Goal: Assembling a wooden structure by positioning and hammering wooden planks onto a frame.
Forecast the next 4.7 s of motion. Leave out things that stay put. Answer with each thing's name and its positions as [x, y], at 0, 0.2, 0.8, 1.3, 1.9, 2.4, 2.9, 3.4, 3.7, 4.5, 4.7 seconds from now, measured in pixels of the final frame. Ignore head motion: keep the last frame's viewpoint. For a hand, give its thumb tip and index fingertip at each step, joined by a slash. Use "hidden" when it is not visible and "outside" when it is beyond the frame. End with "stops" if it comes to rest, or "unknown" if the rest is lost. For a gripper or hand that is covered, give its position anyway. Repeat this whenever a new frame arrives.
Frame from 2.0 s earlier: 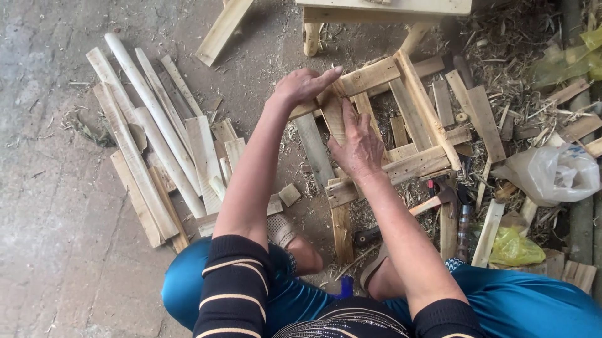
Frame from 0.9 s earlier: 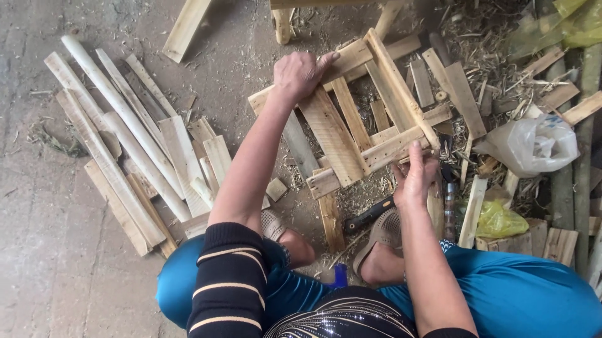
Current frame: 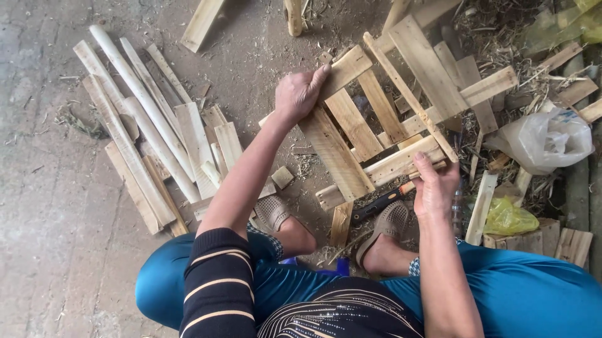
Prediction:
wooden slatted chair frame: [376, 122] [386, 122] [381, 108] [343, 83] [338, 82] [345, 87] [347, 90] [351, 90] [353, 87] stops
left hand: [325, 69]/[315, 94] [321, 71]/[322, 88] [272, 97]/[295, 120] [248, 121]/[274, 128] [266, 128]/[287, 129] [272, 127]/[289, 126] [284, 128]/[294, 132] [280, 123]/[290, 131] [287, 128]/[293, 135] [320, 143]/[301, 131] [324, 139]/[299, 130]
right hand: [416, 157]/[436, 146] [417, 160]/[446, 147] [392, 186]/[435, 158] [362, 160]/[401, 111] [378, 138]/[401, 103] [383, 140]/[402, 114] [383, 145]/[408, 114] [384, 162]/[407, 145] [382, 151]/[389, 149] [381, 151]/[389, 145] [379, 158]/[392, 150]

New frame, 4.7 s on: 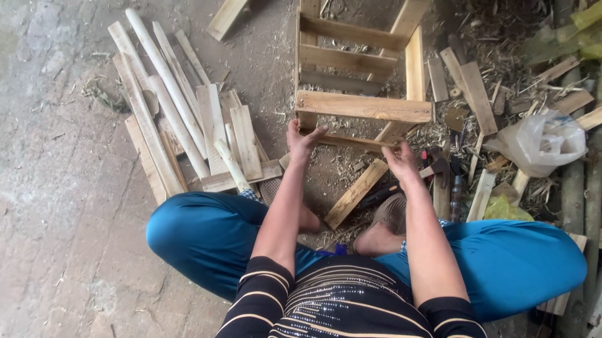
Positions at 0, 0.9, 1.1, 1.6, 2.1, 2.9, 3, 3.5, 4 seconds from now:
wooden slatted chair frame: [360, 77] [356, 74] [359, 74] [366, 73] [365, 74] [366, 66] [364, 65] [374, 66] [370, 78]
left hand: [331, 126]/[308, 119] [322, 133]/[309, 127] [319, 132]/[306, 126] [325, 127]/[313, 120] [331, 131]/[311, 125] [327, 122]/[311, 117] [326, 124]/[313, 119] [308, 113]/[293, 96] [314, 109]/[302, 85]
right hand: [381, 148]/[394, 143] [401, 106]/[408, 97] [406, 115]/[408, 98] [411, 109]/[413, 87] [413, 110]/[416, 90] [409, 110]/[413, 84] [407, 108]/[411, 84] [409, 119]/[416, 92] [384, 141]/[372, 129]

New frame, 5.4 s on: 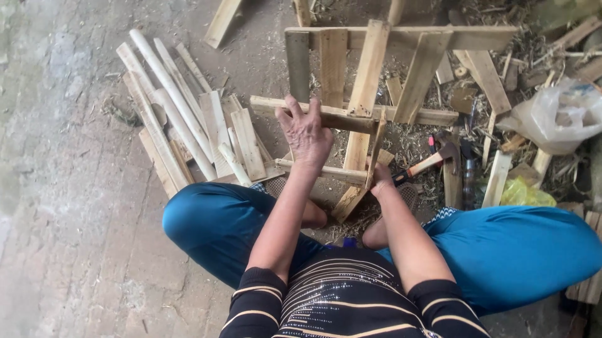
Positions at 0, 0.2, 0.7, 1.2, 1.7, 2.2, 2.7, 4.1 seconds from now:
wooden slatted chair frame: [367, 99] [361, 97] [358, 94] [363, 91] [366, 98] [366, 95] [372, 99] [374, 117]
left hand: [317, 129]/[314, 104] [317, 133]/[314, 106] [318, 128]/[310, 98] [306, 134]/[294, 99] [293, 117]/[240, 104] [282, 109]/[260, 90] [316, 126]/[308, 104] [318, 105]/[318, 101]
right hand: [365, 160]/[364, 162] [419, 134]/[421, 132] [324, 126]/[311, 93] [313, 122]/[322, 105] [325, 123]/[323, 108] [329, 116]/[326, 103] [332, 122]/[326, 111] [433, 139]/[426, 147]

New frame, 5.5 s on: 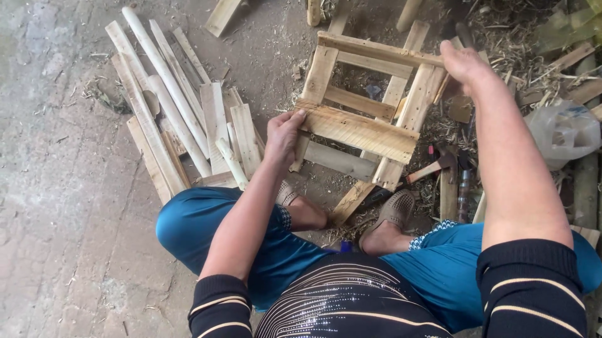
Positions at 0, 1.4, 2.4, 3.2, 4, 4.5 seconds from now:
wooden slatted chair frame: [367, 103] [377, 99] [375, 103] [380, 107] stops
short yellowish wooden plank: [355, 198] [355, 198] [355, 198] [355, 198] [370, 192] [455, 150]
left hand: [301, 113]/[306, 114] [321, 116]/[320, 115] [323, 115]/[321, 113] [330, 110]/[332, 112] stops
right hand: [445, 48]/[462, 21] [336, 129]/[348, 93] [421, 145]/[411, 141] [379, 193]/[381, 193] [382, 180]/[384, 182] [437, 167]/[445, 171]

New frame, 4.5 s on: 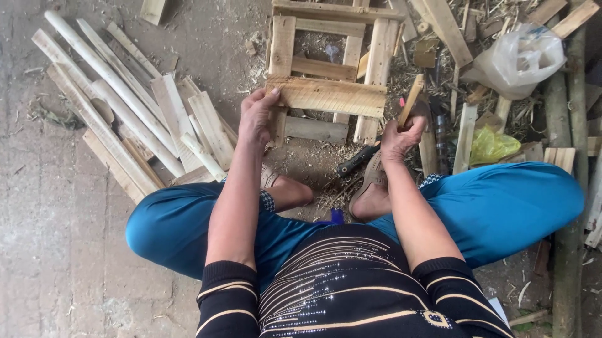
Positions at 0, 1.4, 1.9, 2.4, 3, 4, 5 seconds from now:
wooden slatted chair frame: [329, 73] [330, 72] [330, 73] [331, 72] [331, 72] [332, 70] [326, 57]
short yellowish wooden plank: [410, 101] [294, 152] [301, 149] [295, 149] stops
left hand: [277, 90]/[276, 89] [281, 90]/[277, 86] [281, 87]/[275, 81] [280, 86]/[275, 80] [276, 84]/[278, 78] [274, 82]/[276, 74] [272, 77]/[261, 70]
right hand: [399, 123]/[408, 125] [298, 152]/[297, 145] [311, 151]/[306, 146] [304, 154]/[295, 145] [298, 155]/[290, 147] [291, 152]/[284, 145] [273, 98]/[269, 61]

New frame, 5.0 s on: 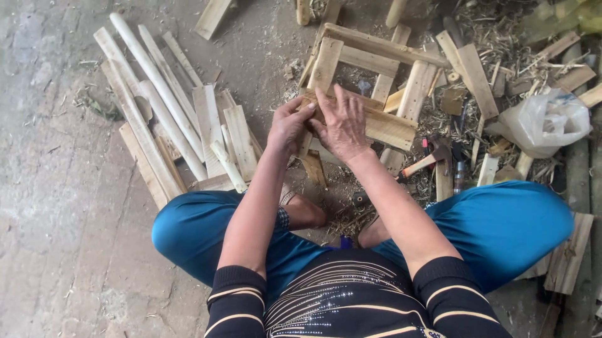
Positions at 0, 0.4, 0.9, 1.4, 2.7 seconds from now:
wooden slatted chair frame: [369, 94] [369, 93] [361, 96] [358, 94] [372, 107]
left hand: [318, 103]/[306, 95] [318, 101]/[310, 96] [315, 107]/[314, 103] [318, 107]/[317, 99] [319, 114]/[320, 98]
right hand: [312, 121]/[317, 88] [315, 120]/[321, 89] [318, 121]/[322, 92] [307, 122]/[319, 88] [399, 179]/[396, 177]

